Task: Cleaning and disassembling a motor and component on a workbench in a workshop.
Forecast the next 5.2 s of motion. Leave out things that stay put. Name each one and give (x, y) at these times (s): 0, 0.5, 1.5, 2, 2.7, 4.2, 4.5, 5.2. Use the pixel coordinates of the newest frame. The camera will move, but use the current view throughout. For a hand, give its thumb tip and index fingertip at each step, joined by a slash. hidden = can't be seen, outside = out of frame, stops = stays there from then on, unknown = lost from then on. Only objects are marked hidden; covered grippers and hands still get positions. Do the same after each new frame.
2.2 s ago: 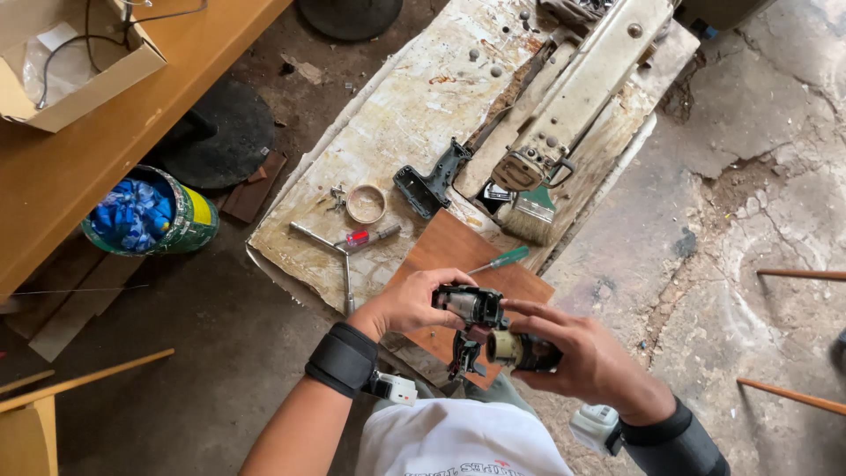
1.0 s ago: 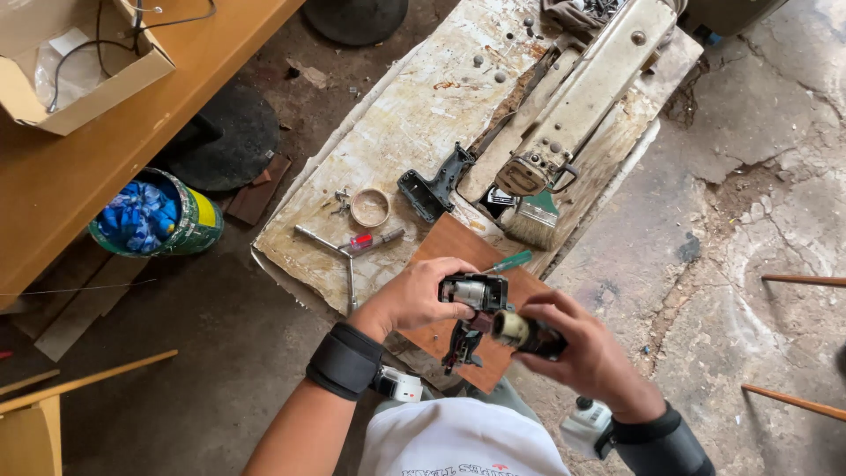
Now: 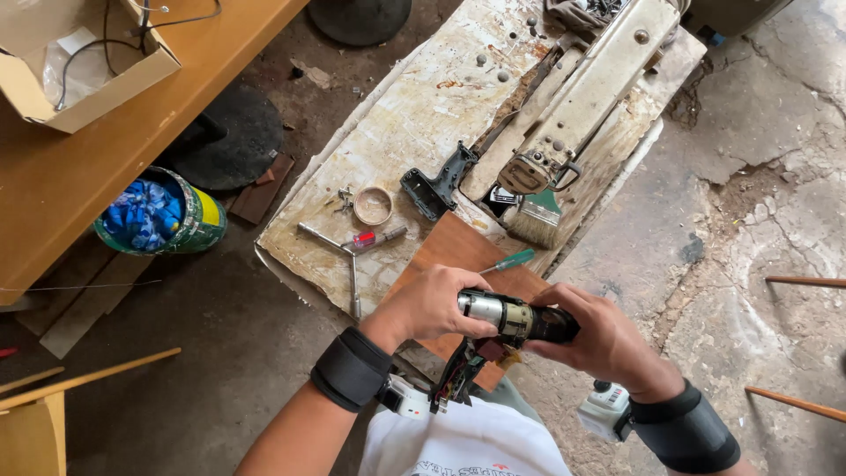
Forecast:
open drill body with motor and wiring: (476, 333) (478, 338) (472, 335) (478, 339) (474, 335) (447, 346) stops
black drill chuck and gearbox: (539, 323) (542, 332) (537, 324) (541, 327) (539, 327) (490, 329) (488, 330) (497, 330)
left hand: (491, 332)/(487, 296) (490, 340)/(491, 299) (493, 321)/(483, 303) (501, 327)/(488, 302) (501, 335)/(491, 302) (471, 350)/(452, 324) (468, 355)/(455, 322) (472, 360)/(460, 323)
right hand: (528, 352)/(535, 308) (527, 356)/(538, 316) (531, 354)/(527, 307) (533, 354)/(532, 311) (530, 358)/(534, 314) (493, 358)/(482, 315) (488, 356)/(481, 311) (495, 360)/(485, 320)

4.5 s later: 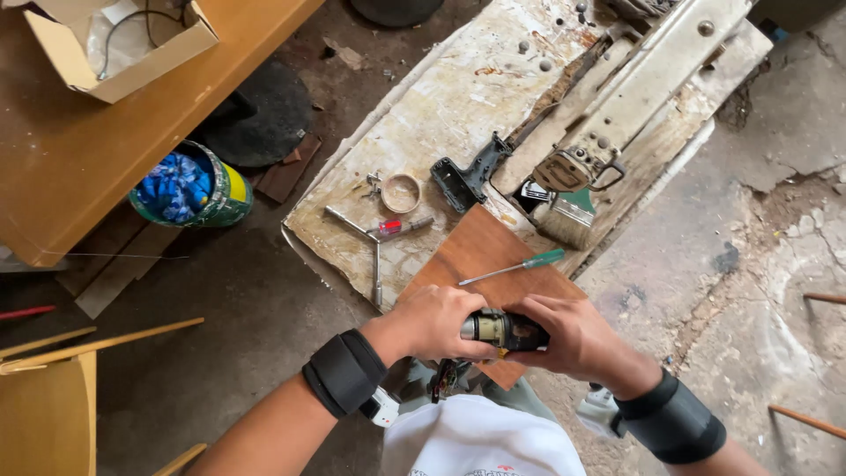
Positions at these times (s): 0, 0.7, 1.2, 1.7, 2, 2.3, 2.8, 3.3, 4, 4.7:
open drill body with motor and wiring: (467, 344) (472, 344) (469, 344) (468, 343) (465, 342) (467, 341) (466, 344) (457, 337) (468, 306) (460, 323)
black drill chuck and gearbox: (513, 331) (521, 332) (517, 327) (515, 324) (520, 325) (522, 324) (518, 327) (502, 302) (470, 236) (463, 257)
left hand: (491, 354)/(478, 319) (495, 360)/(483, 320) (495, 358)/(481, 323) (494, 356)/(480, 324) (491, 354)/(478, 322) (492, 353)/(482, 321) (492, 359)/(477, 319) (472, 329)/(464, 308) (460, 281)/(463, 261) (454, 298)/(447, 276)
right hand: (511, 357)/(507, 311) (518, 362)/(508, 319) (513, 351)/(512, 319) (512, 348)/(511, 315) (522, 353)/(513, 307) (522, 349)/(515, 313) (520, 348)/(511, 309) (530, 286)/(518, 270) (521, 299)/(507, 289) (476, 310)/(472, 289)

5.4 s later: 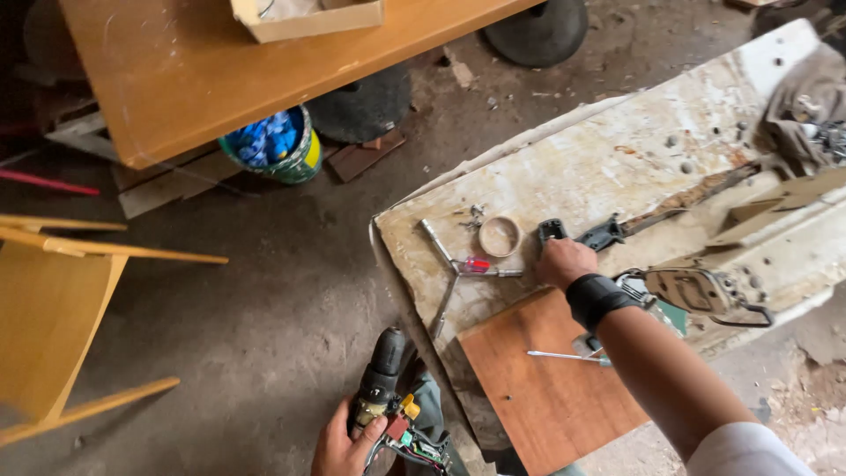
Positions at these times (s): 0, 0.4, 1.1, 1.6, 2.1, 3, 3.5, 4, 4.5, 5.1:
open drill body with motor and wiring: (394, 434) (396, 409) (430, 390) (426, 382) (448, 377) (521, 399) (499, 391) (500, 395) (491, 401) (508, 418)
black drill chuck and gearbox: (383, 370) (385, 350) (430, 328) (422, 322) (455, 317) (564, 368) (538, 355) (543, 363) (540, 373) (553, 399)
black drill housing half with yellow label: (576, 238) (590, 224) (601, 323) (594, 316) stops
tiny metal part: (508, 397) (508, 397) (508, 397) (508, 397) (525, 376) (601, 378) (597, 380) (580, 370) hidden hidden
left hand: (381, 414)/(376, 394) (384, 394)/(376, 379) (426, 369)/(418, 356) (421, 365)/(412, 351) (446, 360)/(433, 346) (538, 393)/(522, 365) (514, 381)/(499, 357) (516, 391)/(503, 362) (514, 398)/(500, 366) (538, 423)/(516, 383)
right hand: (546, 257)/(553, 258) (569, 249)/(580, 249) (624, 335)/(611, 341) (544, 391)/(546, 378) (527, 387)/(528, 378) (620, 382)/(599, 375) (615, 388)/(598, 374) (590, 374)/(579, 374) (616, 358)/(608, 361) (566, 374)/(568, 373)

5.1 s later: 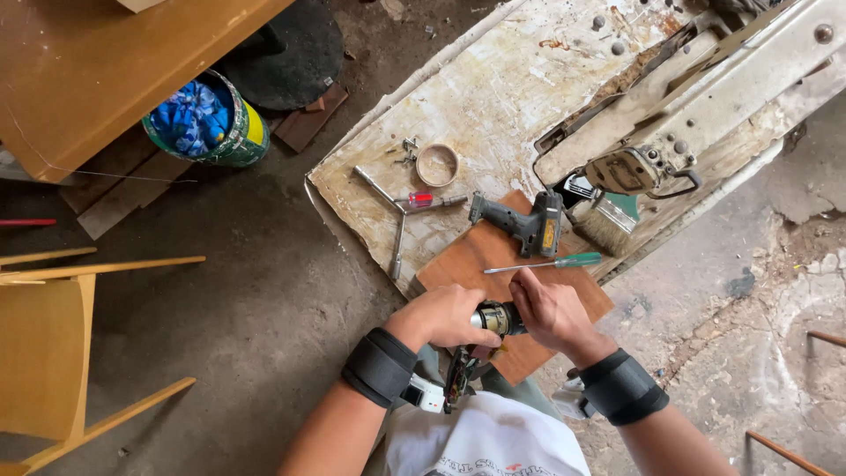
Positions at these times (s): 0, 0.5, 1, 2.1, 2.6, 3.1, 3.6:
open drill body with motor and wiring: (469, 346) (471, 348) (476, 343) (384, 329) (409, 317) (445, 343) (401, 336)
black drill chuck and gearbox: (508, 317) (511, 321) (516, 314) (380, 275) (405, 258) (476, 300) (411, 283)
left hand: (495, 343)/(473, 312) (486, 355)/(473, 317) (501, 338)/(485, 313) (375, 310)/(377, 301) (401, 300)/(401, 294) (460, 331)/(440, 315) (407, 317)/(391, 306)
right hand: (515, 290)/(517, 289) (521, 291)/(525, 291) (525, 279)/(534, 279) (566, 308)/(570, 309) (569, 315)/(575, 313) (548, 309)/(553, 315) (541, 319)/(538, 309)

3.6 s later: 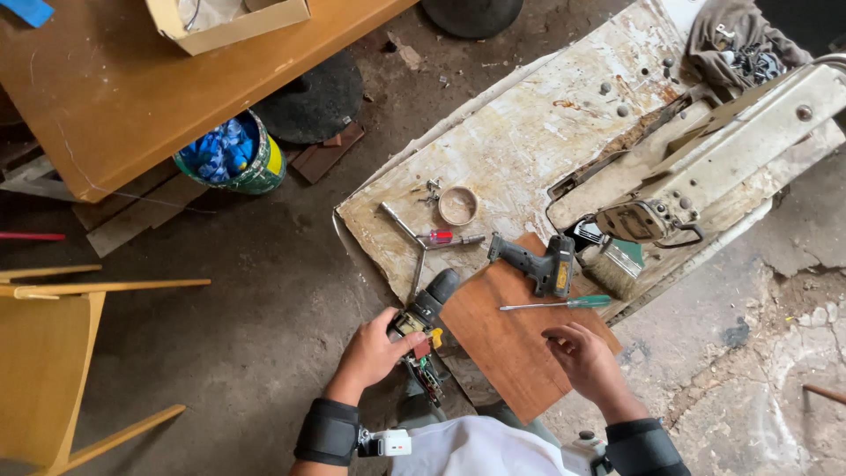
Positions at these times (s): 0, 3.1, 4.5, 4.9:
open drill body with motor and wiring: (415, 354) hidden (387, 366) (379, 380)
black drill chuck and gearbox: (427, 303) hidden (375, 300) (351, 319)
black drill housing half with yellow label: (541, 264) (541, 264) (551, 267) (557, 251)
right hand: (550, 346)/(546, 336) (678, 319)/(667, 315) (564, 291)/(586, 268) (567, 253)/(597, 231)

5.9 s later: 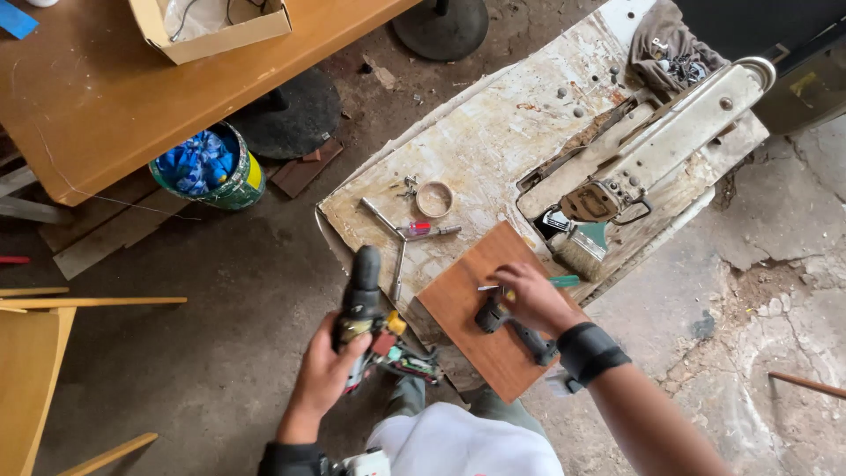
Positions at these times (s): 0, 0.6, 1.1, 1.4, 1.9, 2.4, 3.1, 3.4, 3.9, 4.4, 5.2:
open drill body with motor and wiring: (379, 352) (293, 392) (305, 386) (328, 358) (432, 323) (477, 332) (473, 332) (464, 338) (451, 338) stops
black drill chuck and gearbox: (361, 292) (251, 340) (262, 332) (294, 304) (419, 267) (476, 281) (473, 280) (477, 273) stops
black drill housing half with yellow label: (509, 321) (521, 296) (521, 296) (521, 296) (522, 297) (536, 321) (537, 312) (485, 320) (478, 321) (468, 320) (467, 323)
green-handled screwdriver: (539, 284) (544, 271) (595, 268) (543, 248) (521, 229) stops
left hand: (367, 338)/(364, 317) (270, 382)/(267, 367) (283, 377)/(278, 361) (307, 348)/(302, 337) (423, 306)/(420, 289) (475, 309)/(460, 292) (469, 307)/(454, 298) (466, 306)/(458, 298) (458, 295)/(464, 298) (454, 284)/(467, 296) (467, 295)/(465, 297)
right hand: (506, 301)/(491, 283) (567, 283)/(562, 266) (613, 287)/(613, 276) (567, 275)/(568, 265) (519, 308)/(550, 265) (535, 332)/(569, 298) (535, 332)/(563, 286) (496, 348)/(505, 288) (488, 347)/(498, 290) (465, 347)/(489, 287) (476, 340)/(483, 302)

